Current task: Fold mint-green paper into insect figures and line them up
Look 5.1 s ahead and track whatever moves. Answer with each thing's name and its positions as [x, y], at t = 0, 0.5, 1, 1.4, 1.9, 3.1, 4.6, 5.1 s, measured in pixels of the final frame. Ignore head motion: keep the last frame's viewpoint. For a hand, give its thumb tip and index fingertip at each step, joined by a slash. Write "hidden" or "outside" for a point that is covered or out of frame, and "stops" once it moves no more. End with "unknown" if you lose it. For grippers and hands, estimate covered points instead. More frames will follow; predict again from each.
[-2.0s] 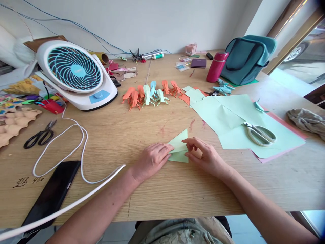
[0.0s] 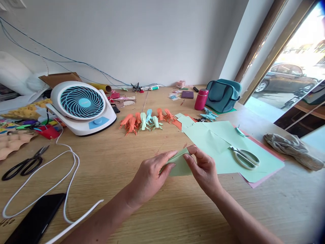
folded mint-green paper: [180, 164] [178, 162] [179, 163] [179, 164] [183, 168] [184, 155] [173, 152] [170, 168]
left hand: [172, 164]/[180, 154] [170, 166]/[178, 156] [170, 168]/[178, 159] [170, 168]/[178, 160] [171, 168]/[176, 159] [160, 155]/[161, 150] [149, 151]/[152, 152] [151, 187]/[158, 192]
right hand: [186, 155]/[186, 161] [185, 157]/[183, 152] [186, 158]/[184, 156] [186, 158]/[184, 157] [188, 156]/[187, 157] [206, 146]/[207, 148] [197, 153]/[197, 155] [191, 165]/[188, 167]

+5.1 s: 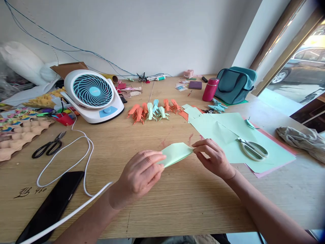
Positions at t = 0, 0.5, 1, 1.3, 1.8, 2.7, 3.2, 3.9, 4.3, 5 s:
folded mint-green paper: [176, 153] [168, 179] [170, 179] [176, 178] [175, 177] [177, 176] [177, 176] [177, 174] [177, 174] [176, 171]
left hand: [159, 168]/[165, 172] [168, 144]/[166, 146] [175, 150]/[175, 151] [178, 164]/[181, 159] [180, 177]/[180, 160] [182, 182]/[181, 160] [182, 182]/[182, 161] [186, 187]/[182, 160] [186, 184]/[181, 157] [185, 174]/[180, 156]
right hand: [197, 152]/[193, 153] [192, 184]/[193, 187] [189, 188]/[184, 189] [190, 190]/[185, 193] [189, 193]/[181, 187] [198, 204]/[186, 188] [195, 200]/[188, 187] stops

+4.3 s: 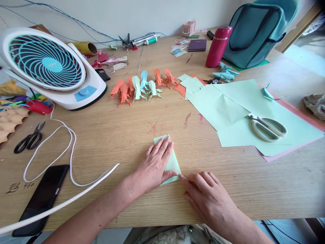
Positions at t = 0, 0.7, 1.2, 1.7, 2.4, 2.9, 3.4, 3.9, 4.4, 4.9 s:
left hand: [179, 173]/[174, 143] [179, 162]/[173, 141] [184, 167]/[172, 142] [185, 168]/[173, 142] [185, 168]/[172, 143] [184, 165]/[171, 141] [175, 159]/[173, 140] [177, 160]/[172, 142] [184, 168]/[172, 145] [190, 174]/[174, 146]
right hand: [186, 190]/[179, 177] [186, 191]/[180, 177] [189, 191]/[181, 178] [197, 193]/[187, 181] [199, 190]/[188, 182] [199, 191]/[189, 185] [198, 191]/[190, 188] [199, 192]/[189, 188] [198, 193]/[189, 189] [198, 192]/[189, 186]

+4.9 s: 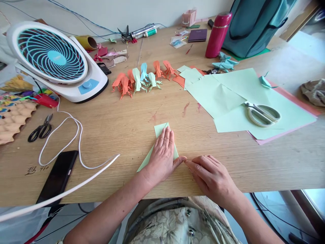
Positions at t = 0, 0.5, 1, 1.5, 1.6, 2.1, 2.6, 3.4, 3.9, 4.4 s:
left hand: [187, 156]/[173, 133] [188, 156]/[174, 133] [188, 166]/[176, 138] [185, 172]/[179, 143] [185, 173]/[179, 144] [188, 183]/[184, 147] [187, 185]/[187, 149] [172, 135]/[166, 128] [174, 132]/[167, 127] [172, 132]/[166, 126]
right hand: [193, 169]/[185, 165] [196, 170]/[188, 166] [198, 170]/[189, 166] [199, 169]/[188, 164] [199, 169]/[188, 164] [214, 175]/[203, 169] [222, 167]/[213, 162] [204, 166]/[192, 165] unknown

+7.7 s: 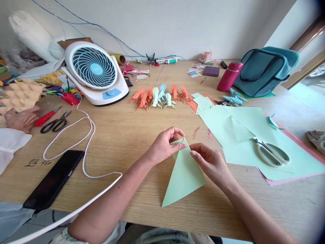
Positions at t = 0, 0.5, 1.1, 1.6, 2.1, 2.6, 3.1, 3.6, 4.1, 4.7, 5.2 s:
folded mint-green paper: [183, 174] [188, 176] [190, 177] [189, 180] [186, 171] [188, 151] [194, 146] [196, 145] [195, 148] [183, 131] [174, 127]
white-handled scissors: [269, 152] [269, 152] [269, 152] [269, 152] [269, 152] [269, 152] [269, 152] [269, 152] [269, 152] [267, 151] [272, 142]
left hand: [187, 146]/[184, 139] [191, 143]/[183, 148] [193, 144]/[185, 149] [195, 148]/[188, 153] [188, 140]/[180, 145] [171, 125]/[166, 131] [178, 134]/[173, 133] [180, 131]/[186, 131] [190, 159]/[193, 153] [182, 139]/[183, 140] [176, 133]/[176, 130]
right hand: [191, 151]/[189, 152] [196, 156]/[200, 165] [197, 156]/[202, 166] [196, 156]/[200, 166] [195, 155]/[198, 164] [203, 150]/[207, 160] [211, 149]/[209, 154] [222, 149]/[217, 153] [218, 149]/[210, 147] [267, 154]/[270, 150] [267, 146]/[268, 148]

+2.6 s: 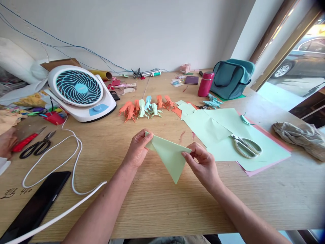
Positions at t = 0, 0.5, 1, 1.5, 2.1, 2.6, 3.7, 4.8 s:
folded mint-green paper: [171, 155] [176, 150] [178, 149] [178, 152] [167, 138] [159, 135] [149, 129] [149, 131]
white-handled scissors: [245, 146] [245, 146] [245, 146] [245, 146] [245, 146] [245, 137] [180, 171] [182, 166]
left hand: [153, 134]/[151, 139] [160, 141]/[156, 141] [162, 138]/[169, 138] [174, 163]/[178, 157] [166, 145]/[169, 146] [160, 140]/[162, 138] [149, 135]/[152, 129] [158, 137]/[157, 135]
right hand: [184, 152]/[189, 161] [190, 151]/[190, 156] [199, 149]/[195, 153] [197, 150]/[190, 149] [245, 148]/[247, 144] [242, 141]/[244, 142] [183, 175]/[173, 183] [185, 166]/[176, 176]

